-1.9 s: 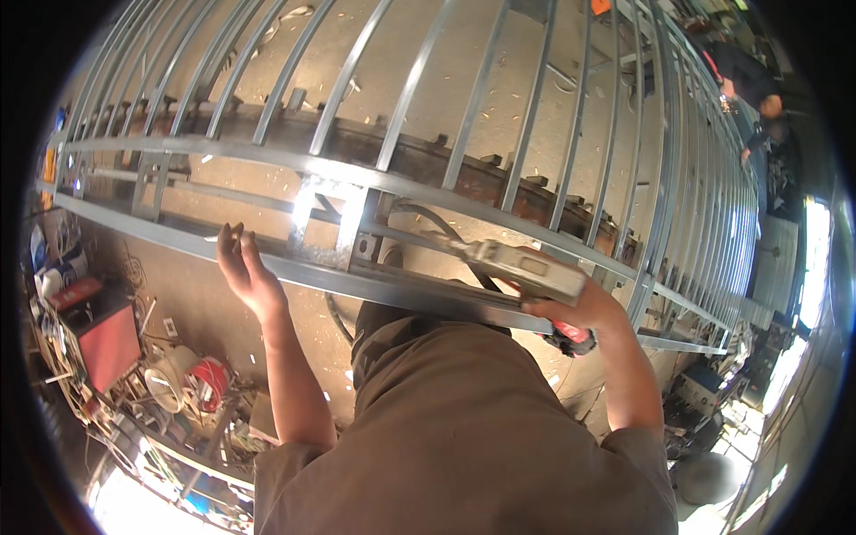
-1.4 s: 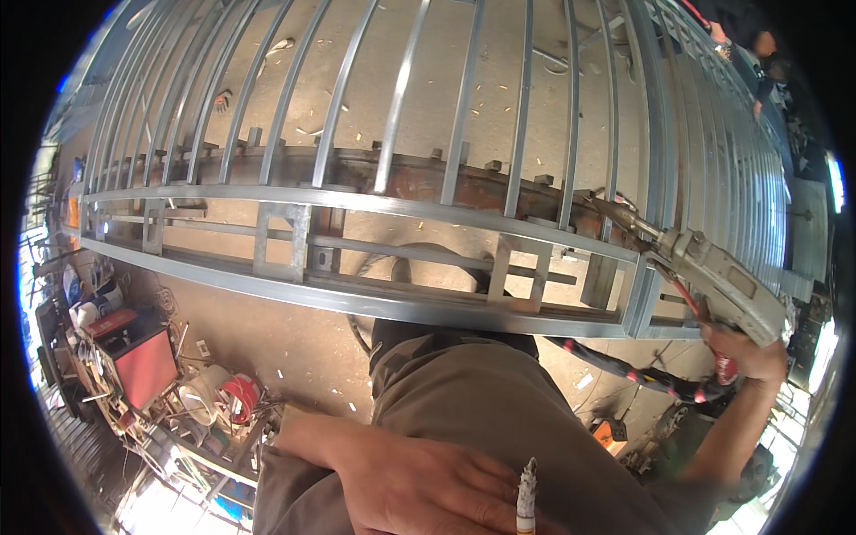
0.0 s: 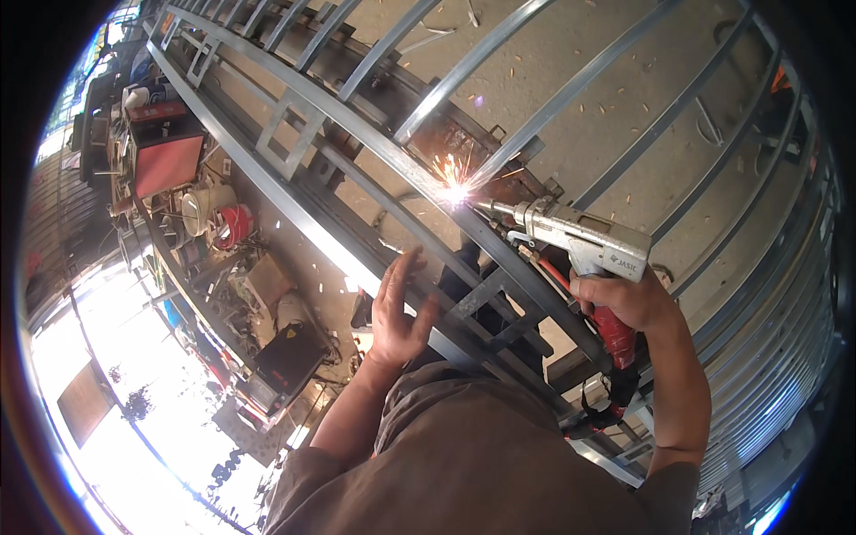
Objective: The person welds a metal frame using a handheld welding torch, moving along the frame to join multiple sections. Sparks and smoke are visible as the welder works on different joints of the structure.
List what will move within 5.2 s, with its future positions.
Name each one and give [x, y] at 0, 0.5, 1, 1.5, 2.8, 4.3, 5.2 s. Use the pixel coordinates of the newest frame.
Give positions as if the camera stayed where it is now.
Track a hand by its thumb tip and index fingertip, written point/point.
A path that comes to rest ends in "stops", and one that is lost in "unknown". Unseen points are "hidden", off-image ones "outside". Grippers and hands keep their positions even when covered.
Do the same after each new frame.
silver welding gun with red handle: [588, 241] [589, 242] [593, 244] [642, 292] [639, 301] [637, 304] [653, 318]
left hand: [432, 298]/[413, 248] [439, 282]/[422, 249] [440, 280]/[424, 248] [433, 277]/[422, 246] stops
right hand: [575, 286]/[574, 274] [576, 289]/[575, 277] [580, 294]/[577, 279] [630, 338]/[627, 309] [622, 346]/[619, 318] [618, 349]/[617, 322] [633, 363]/[634, 334]

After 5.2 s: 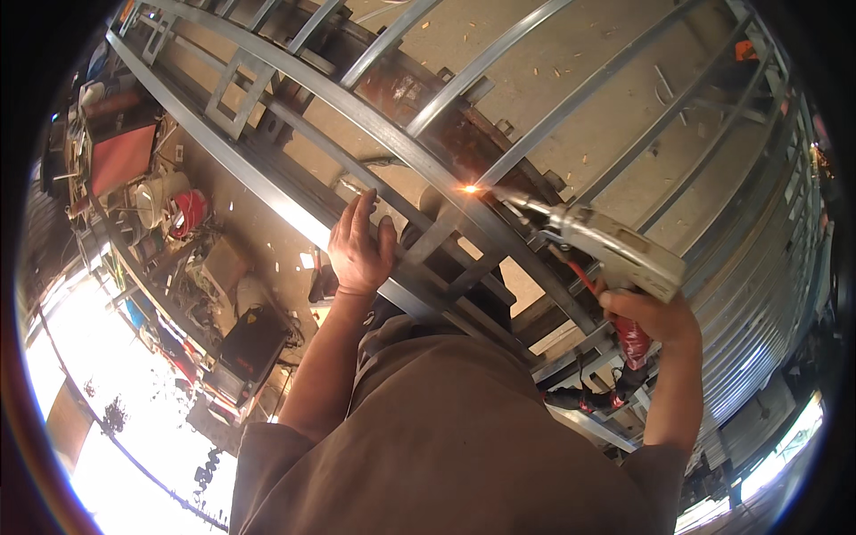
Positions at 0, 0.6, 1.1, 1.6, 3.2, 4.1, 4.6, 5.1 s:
silver welding gun with red handle: [621, 253] [696, 472] [672, 310] [632, 276] [634, 285] [648, 323] stops
lit cigarette: [350, 189] [359, 189] [332, 199] [325, 202] hidden [320, 198] stops
left hand: [384, 220]/[372, 190] [388, 223]/[376, 190] [371, 217]/[349, 194] [364, 219]/[345, 196] unknown
right hand: [604, 299]/[602, 271] [657, 509]/[671, 491] [660, 353]/[661, 330] [620, 317]/[616, 304] [622, 325]/[617, 311] [636, 357]/[634, 337] stops

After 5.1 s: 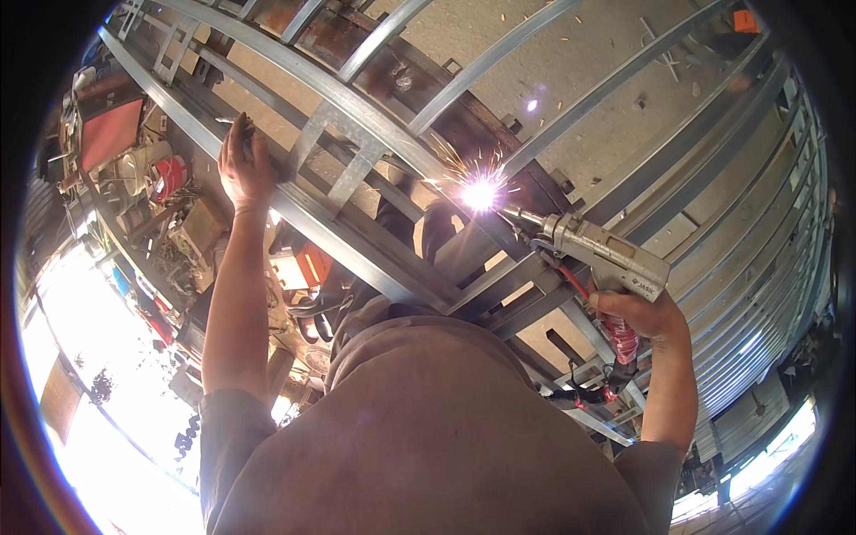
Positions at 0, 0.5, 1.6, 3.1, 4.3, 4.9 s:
silver welding gun with red handle: [611, 257] [614, 267] [336, 207] [390, 253] [392, 253] [398, 266]
lit cigarette: [226, 120] [226, 120] [249, 110] [296, 213] [300, 217] [303, 215]
left hand: [256, 133]/[243, 113] [258, 132]/[245, 113] [282, 130]/[261, 106] [308, 215]/[304, 205] [312, 220]/[308, 209] [316, 217]/[310, 206]
right hand: [593, 303]/[591, 276] [598, 310]/[597, 288] [340, 229]/[340, 165] [394, 278]/[399, 227] [398, 275]/[401, 222] [398, 288]/[405, 236]

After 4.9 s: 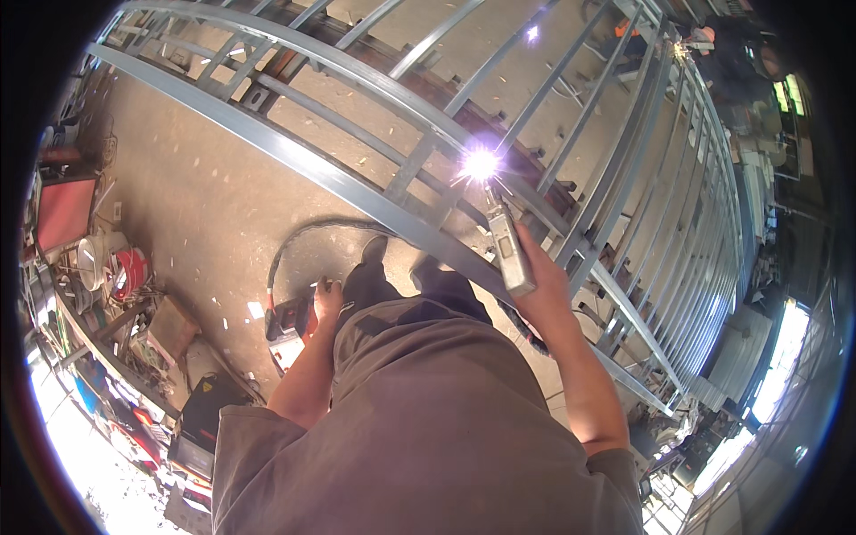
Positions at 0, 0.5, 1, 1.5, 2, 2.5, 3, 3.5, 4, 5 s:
silver welding gun with red handle: [511, 250] [503, 199] [482, 194] [484, 196] [487, 200] [530, 226] [523, 229] [527, 231] [547, 233] [555, 315]
lit cigarette: [318, 284] [320, 327] [323, 342] [323, 342] [322, 340] [320, 339] [322, 340] [321, 332] [286, 243] [623, 504]
left hand: [336, 281]/[322, 275] [334, 319]/[322, 316] [347, 336]/[332, 336] [346, 333]/[333, 332] [346, 330]/[333, 328] [345, 330]/[330, 328] [347, 330]/[330, 328] [341, 323]/[328, 321] [311, 262]/[306, 250] outside/[653, 532]
right hand: [508, 273]/[520, 221] [507, 239]/[493, 222] [488, 229]/[481, 227] [489, 231]/[477, 226] [494, 236]/[483, 231] [534, 260]/[528, 256] [526, 265]/[516, 257] [529, 264]/[525, 261] [554, 269]/[543, 258] [534, 326]/[569, 302]

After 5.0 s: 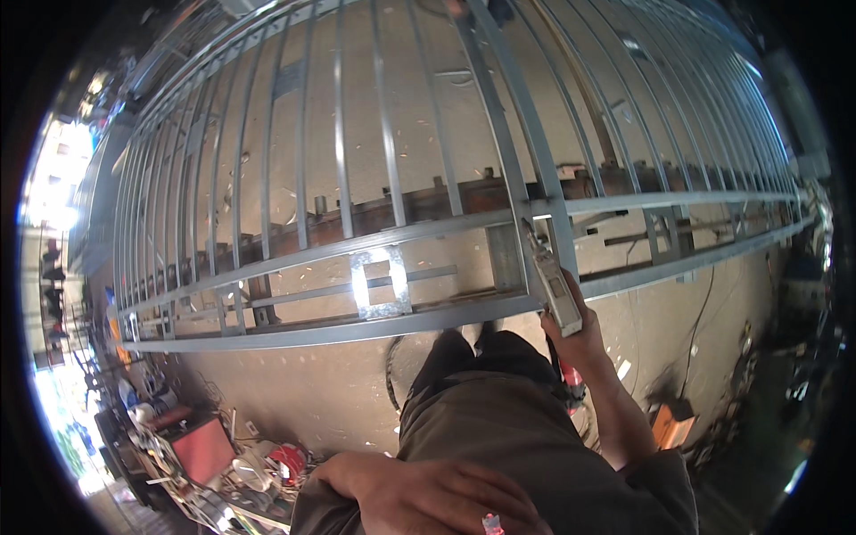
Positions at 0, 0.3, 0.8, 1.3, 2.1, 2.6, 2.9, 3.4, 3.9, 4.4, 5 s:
silver welding gun with red handle: [556, 292] [519, 292] [507, 287] [503, 281] [502, 284] [503, 290] [504, 292] [509, 323] [570, 280] stops
lit cigarette: [492, 526] [430, 368] [372, 296] [381, 288] [376, 297] [378, 299] [380, 300] [380, 300] [419, 283] [439, 276] [435, 276]
left hand: outside [390, 458]/[434, 368] [371, 317]/[370, 283] [374, 319]/[378, 283] [375, 312]/[373, 293] [374, 309]/[372, 296] [376, 311]/[374, 298] [380, 308]/[378, 296] [416, 292]/[416, 280] [442, 282]/[443, 270] [440, 282]/[440, 269]
right hand: [545, 316]/[561, 269] [518, 315]/[536, 269] [495, 305]/[526, 268] [493, 297]/[524, 263] [491, 299]/[523, 265] [492, 307]/[524, 271] [492, 311]/[524, 275] [492, 336]/[530, 302] [550, 301]/[564, 266] [552, 300]/[566, 263] [552, 299]/[568, 259]

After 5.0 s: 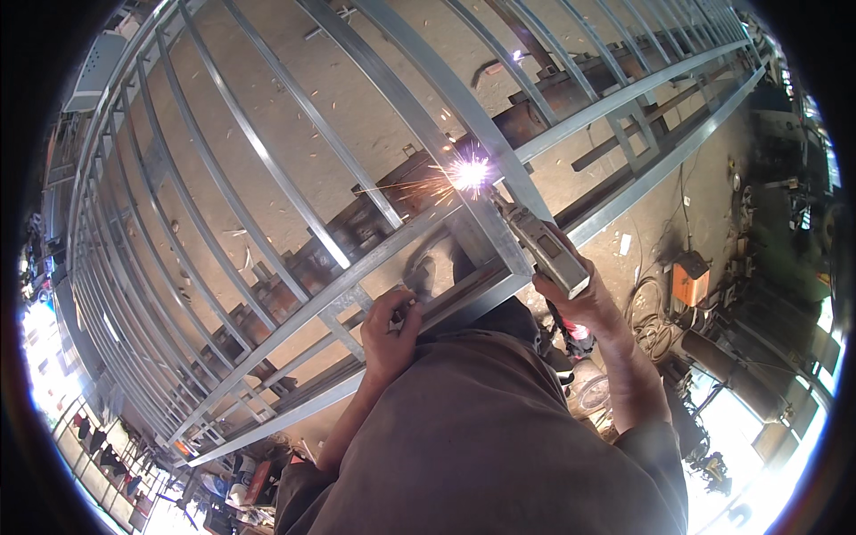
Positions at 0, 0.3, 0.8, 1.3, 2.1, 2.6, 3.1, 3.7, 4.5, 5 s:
silver welding gun with red handle: [550, 254] [551, 256] [553, 261] [555, 265] [562, 279] [570, 241] [574, 230] [572, 231] [574, 238] [576, 243]
right hand: [539, 282]/[542, 226] [539, 283]/[544, 226] [543, 288]/[545, 234] [545, 291]/[547, 236] [551, 304]/[557, 250] [552, 273]/[558, 219] [559, 264]/[559, 217] [561, 262]/[559, 211] [560, 266]/[560, 235] [562, 271]/[562, 234]

